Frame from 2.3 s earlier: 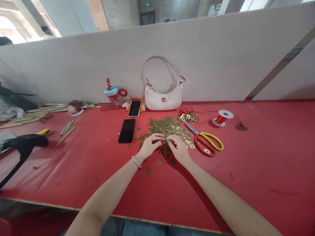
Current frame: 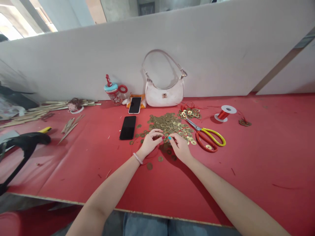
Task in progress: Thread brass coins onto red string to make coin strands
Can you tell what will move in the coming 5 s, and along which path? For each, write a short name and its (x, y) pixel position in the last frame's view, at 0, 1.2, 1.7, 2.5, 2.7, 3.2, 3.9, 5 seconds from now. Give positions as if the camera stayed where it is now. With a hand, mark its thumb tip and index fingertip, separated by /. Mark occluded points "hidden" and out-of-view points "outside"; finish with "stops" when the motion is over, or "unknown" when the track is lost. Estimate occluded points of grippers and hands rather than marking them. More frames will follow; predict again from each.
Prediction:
left hand: (163, 138)/(164, 138) (162, 139)/(165, 139) (164, 141)/(165, 138) (163, 140)/(165, 138) (163, 140)/(165, 138) (163, 140)/(166, 139) (169, 146)/(171, 146) (161, 135)/(162, 133)

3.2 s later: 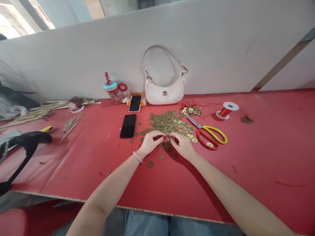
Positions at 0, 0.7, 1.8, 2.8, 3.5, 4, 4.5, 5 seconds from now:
red string with brass coins: (167, 140) (170, 142) (165, 138) (160, 139) (161, 140) (161, 140) (162, 140) (167, 141)
left hand: (164, 138)/(167, 137) (169, 144)/(171, 144) (161, 133)/(162, 131) (155, 129)/(156, 128) (158, 131)/(160, 130) (158, 131)/(159, 129) (161, 133)/(162, 132) (165, 138)/(168, 137)
right hand: (171, 139)/(168, 138) (172, 136)/(172, 139) (171, 135)/(169, 134) (179, 132)/(177, 135) (164, 148)/(166, 154) (163, 149)/(165, 155) (166, 142)/(165, 145) (168, 139)/(167, 136)

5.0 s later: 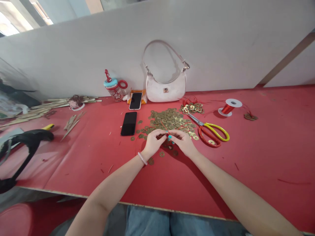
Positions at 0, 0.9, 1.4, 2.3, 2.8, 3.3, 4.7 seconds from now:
red string with brass coins: (168, 138) (175, 138) (168, 137) (164, 134) (163, 134) (163, 133) (171, 139)
left hand: (166, 135)/(169, 134) (173, 144)/(175, 143) (167, 133)/(168, 132) (162, 130)/(164, 127) (161, 130)/(163, 127) (161, 130)/(163, 127) (170, 139)/(172, 139)
right hand: (169, 137)/(167, 133) (179, 127)/(177, 126) (173, 132)/(173, 125) (170, 140)/(164, 128) (171, 141)/(163, 129) (172, 142)/(163, 129) (174, 133)/(169, 133)

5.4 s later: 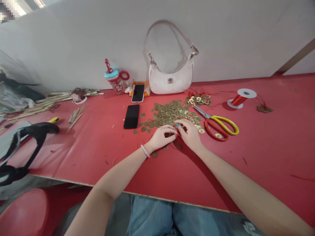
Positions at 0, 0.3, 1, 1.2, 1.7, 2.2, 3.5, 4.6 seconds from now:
red string with brass coins: (176, 132) (173, 130) (173, 131) (171, 129) (172, 131) stops
left hand: (176, 136)/(178, 136) (172, 130)/(173, 129) (172, 128)/(171, 128) (169, 126)/(169, 126) (170, 133)/(173, 133) (171, 131)/(173, 126) (170, 131)/(174, 129) (170, 127)/(171, 126)
right hand: (179, 125)/(175, 123) (178, 128)/(177, 128) (177, 128)/(177, 130) (176, 131)/(173, 130) (177, 131)/(170, 130) (178, 129)/(175, 126) (177, 130)/(174, 130) (178, 127)/(175, 124)

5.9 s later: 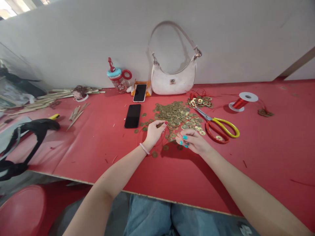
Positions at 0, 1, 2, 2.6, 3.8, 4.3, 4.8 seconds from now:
red string with brass coins: (168, 131) (172, 127) (168, 131) (168, 132) (175, 132) (181, 134) (179, 134)
left hand: (167, 124)/(167, 122) (167, 125)/(168, 124) (166, 123)/(166, 122) (166, 124)/(167, 123) (173, 132)/(176, 132) (178, 140)/(182, 141) (178, 138)/(180, 140)
right hand: (182, 137)/(183, 142) (202, 115)/(200, 121) (173, 140)/(177, 143) (173, 141)/(176, 145) (176, 131)/(174, 130) (195, 117)/(193, 117) (183, 124)/(180, 123)

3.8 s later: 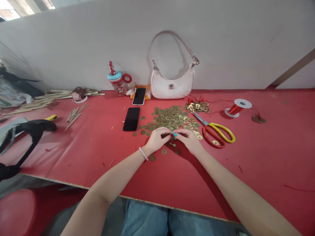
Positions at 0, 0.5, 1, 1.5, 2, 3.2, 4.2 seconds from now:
left hand: (171, 136)/(174, 136) (175, 143)/(180, 145) (176, 142)/(178, 144) (172, 132)/(173, 132) (168, 129)/(170, 127) (168, 129)/(170, 128) (174, 137)/(176, 138)
right hand: (174, 135)/(172, 134) (192, 122)/(190, 122) (181, 128)/(178, 127) (176, 133)/(174, 125) (176, 136)/(171, 127) (177, 137)/(169, 128) (177, 132)/(173, 133)

